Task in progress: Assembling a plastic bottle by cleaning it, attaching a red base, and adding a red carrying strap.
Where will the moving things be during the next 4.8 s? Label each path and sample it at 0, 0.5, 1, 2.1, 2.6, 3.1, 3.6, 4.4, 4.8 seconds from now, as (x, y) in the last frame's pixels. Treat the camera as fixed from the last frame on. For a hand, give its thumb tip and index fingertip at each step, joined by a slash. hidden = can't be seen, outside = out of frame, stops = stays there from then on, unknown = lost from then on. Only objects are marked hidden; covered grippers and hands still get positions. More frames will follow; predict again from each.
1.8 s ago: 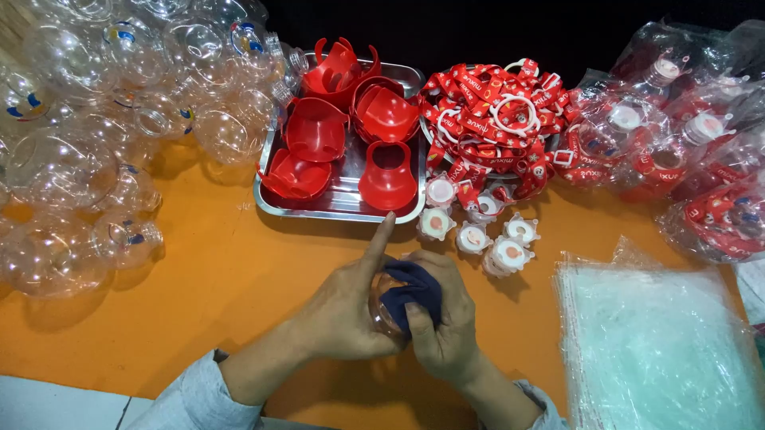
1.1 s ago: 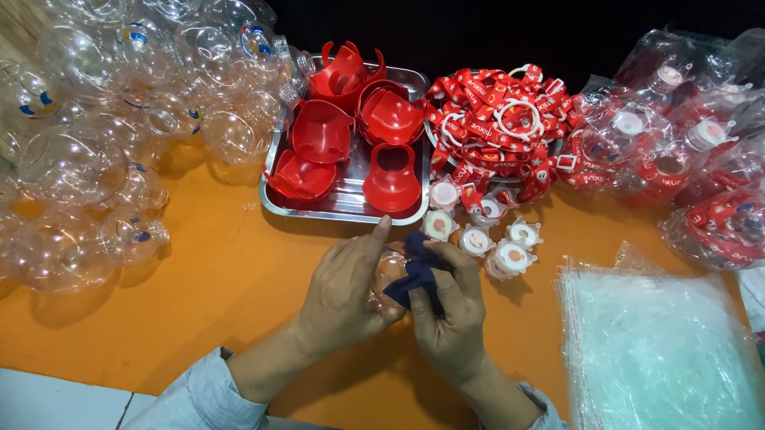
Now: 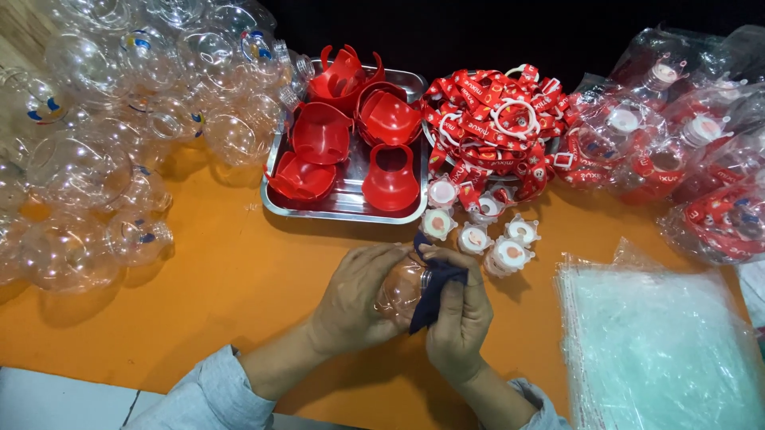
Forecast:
clear snowman-shaped plastic bottle: (403, 291) (405, 290) (399, 304) (394, 270) (399, 290) (394, 272) (361, 234) (345, 231) (353, 238)
navy blue cloth: (434, 287) (457, 276) (426, 256) (428, 254) (429, 277) (424, 261) (382, 268) (373, 273) (387, 271)
left hand: (417, 322)/(404, 254) (422, 328)/(405, 245) (417, 320)/(406, 241) (397, 283)/(384, 221) (384, 283)/(403, 229) (398, 282)/(383, 227) (364, 246)/(347, 206) (297, 212)/(345, 198) (323, 222)/(315, 186)
right hand: (453, 278)/(433, 259) (490, 270)/(471, 245) (430, 273)/(422, 246) (418, 281)/(420, 246) (413, 285)/(402, 275) (412, 283)/(394, 267) (384, 302)/(380, 258) (354, 314)/(372, 267) (355, 317)/(390, 262)

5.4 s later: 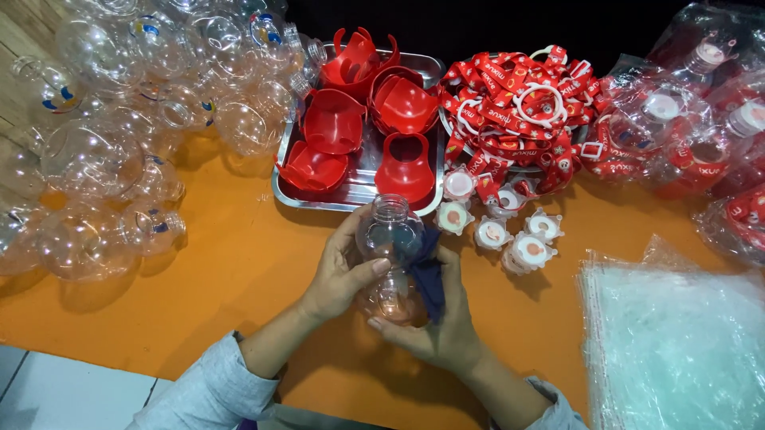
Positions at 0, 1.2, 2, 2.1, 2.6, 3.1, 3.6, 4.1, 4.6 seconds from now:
clear snowman-shaped plastic bottle: (391, 263) (408, 262) (398, 255) (397, 255) (391, 244) (401, 250) (396, 247) (358, 239) (325, 243)
navy blue cloth: (428, 275) (442, 279) (398, 329) (403, 333) (413, 300) (460, 266) (383, 307) (430, 260) (435, 267)
left hand: (384, 262)/(381, 204) (418, 298)/(408, 225) (404, 290)/(388, 215) (404, 284)/(392, 219) (364, 252)/(386, 207) (392, 285)/(399, 230) (356, 244)/(396, 230) (369, 248)/(346, 205) (330, 264)/(292, 204)
right hand: (373, 320)/(413, 249) (392, 307)/(403, 254) (403, 280)/(390, 257) (407, 276)/(388, 257) (397, 284)/(417, 313) (464, 276)/(466, 261) (391, 293)/(374, 264) (449, 264)/(434, 245) (454, 253)/(438, 256)

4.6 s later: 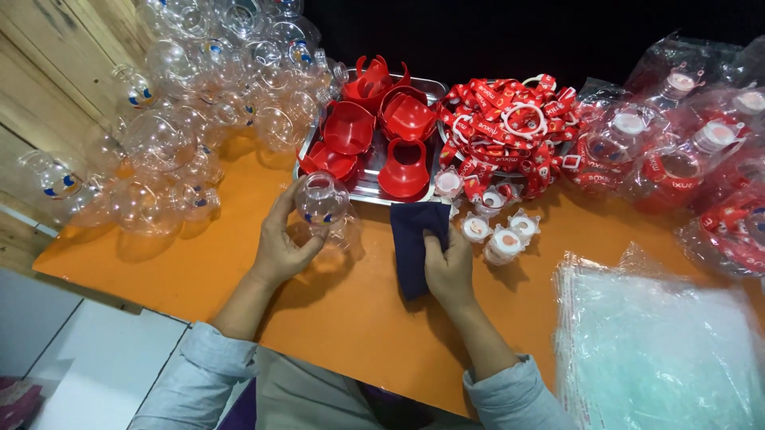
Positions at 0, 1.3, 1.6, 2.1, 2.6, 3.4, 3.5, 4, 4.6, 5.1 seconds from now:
navy blue cloth: (416, 242) (474, 215) (469, 214) (504, 212) (491, 207) (447, 211) (429, 209) (456, 198) (441, 198) (438, 202)
red plastic bottle base: (404, 170) (406, 164) (403, 160) (431, 170) (458, 219) (430, 205) (429, 192) (434, 210) (418, 221) (416, 222)
left hand: (328, 230)/(303, 176) (422, 197)/(413, 194) (412, 180)/(407, 182) (422, 190)/(429, 183) (446, 233)/(462, 229) (426, 213)/(438, 215) (414, 196)/(424, 206) (437, 219)/(447, 224) (412, 191)/(426, 191) (414, 207)/(437, 209)
right hand: (433, 231)/(420, 234) (493, 221)/(486, 205) (489, 221)/(480, 207) (496, 231)/(500, 215) (475, 227)/(478, 203) (428, 239)/(454, 191) (405, 256)/(428, 201) (450, 220)/(473, 180) (424, 227)/(433, 189) (424, 227)/(431, 191)

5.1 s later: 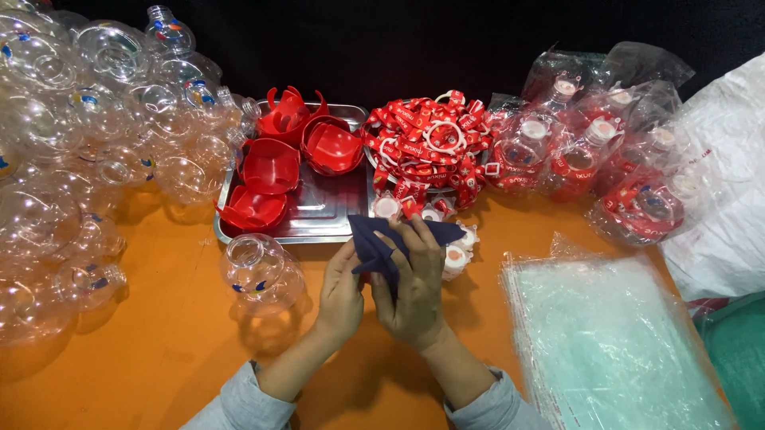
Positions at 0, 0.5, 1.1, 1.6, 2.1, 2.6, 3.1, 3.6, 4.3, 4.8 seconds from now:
navy blue cloth: (385, 242) (406, 256) (405, 265) (388, 293) (374, 280) (390, 274) (384, 278) (368, 285) (365, 283) (369, 319)
red plastic bottle base: (365, 263) (376, 276) (383, 258) (386, 279) (380, 275) (378, 291) (374, 286) (367, 271) (363, 272) (365, 266)
left hand: (360, 249)/(384, 246) (364, 248)/(375, 263) (354, 259)/(367, 226) (371, 265)/(402, 240) (355, 253)/(389, 241) (365, 249)/(400, 250) (359, 254)/(392, 243) (346, 247)/(383, 231) (345, 244)/(384, 229) (343, 250)/(349, 236)
right hand: (375, 271)/(375, 233) (399, 261)/(384, 276) (404, 264)/(377, 299) (383, 272)/(379, 296) (367, 292)/(371, 290) (389, 263)/(389, 267) (381, 265)/(379, 271) (362, 295)/(363, 303) (361, 292)/(361, 299) (353, 308)/(356, 324)

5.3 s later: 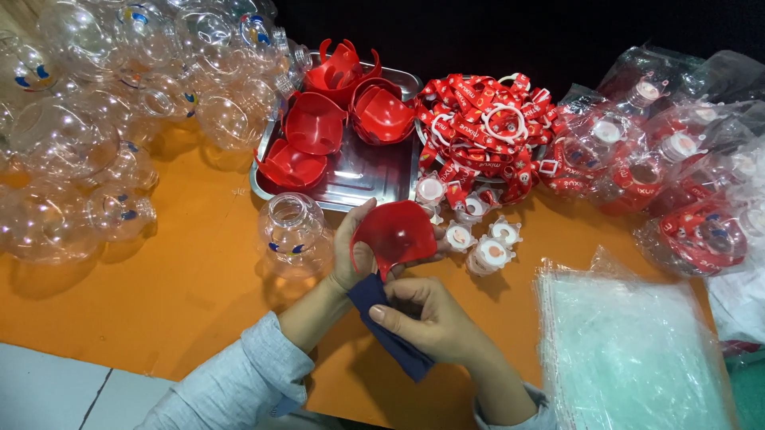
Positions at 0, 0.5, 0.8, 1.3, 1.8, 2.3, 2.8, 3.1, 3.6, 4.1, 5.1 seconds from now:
navy blue cloth: (388, 325) (403, 291) (400, 277) (399, 271) (436, 254) (414, 259) (423, 254) (435, 246) (404, 258) (425, 251) (418, 264)
red plastic bottle base: (396, 236) (408, 261) (423, 266) (422, 262) (413, 265) (406, 259) (406, 266) (408, 262) (408, 260) (408, 260) (406, 267)
left hand: (360, 252)/(372, 203) (407, 237)/(445, 243) (408, 234)/(448, 248) (412, 229)/(458, 248) (405, 228)/(439, 227) (399, 232)/(429, 219) (406, 226)/(434, 226) (405, 227)/(434, 222) (402, 219)/(426, 235) (400, 229)/(425, 224) (410, 236)/(438, 228)
right hand: (372, 312)/(376, 322) (407, 259)/(400, 246) (400, 277)/(395, 282) (397, 280)/(399, 289) (435, 242)/(440, 239) (408, 264)/(407, 258) (425, 248)/(426, 243) (432, 239)/(437, 239) (399, 264)/(396, 254) (424, 256)/(427, 251) (417, 267)/(418, 263)

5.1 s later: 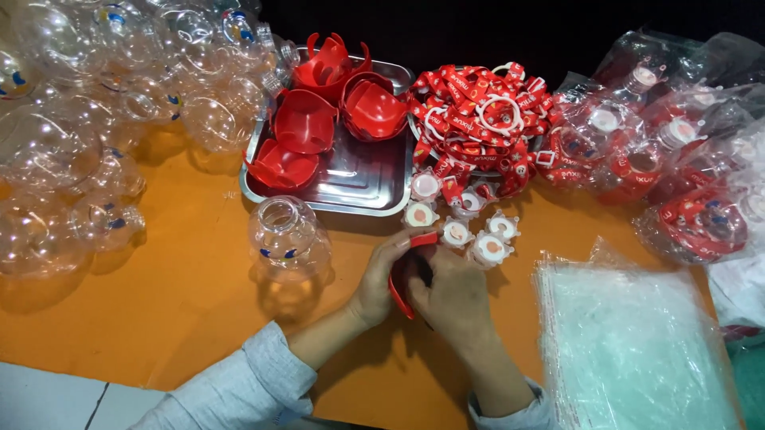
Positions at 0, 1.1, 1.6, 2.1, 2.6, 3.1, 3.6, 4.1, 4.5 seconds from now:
navy blue cloth: (417, 266) (409, 264) (433, 254) (411, 259) (430, 250) (428, 283) (416, 276) (418, 273) (421, 279)
left hand: (408, 239)/(437, 229) (405, 235)/(424, 246) (397, 241)/(428, 226) (393, 239)/(427, 226) (397, 238)/(429, 230) (401, 238)/(433, 234) (408, 230)/(437, 236) (406, 232)/(442, 230) (399, 236)/(435, 224)
right hand: (416, 270)/(418, 265) (401, 266)/(403, 262) (422, 249)/(424, 247) (398, 279)/(396, 278) (411, 259)/(410, 259) (421, 255)/(422, 252) (425, 249)/(427, 258) (430, 247)/(427, 253) (417, 256)/(417, 249)

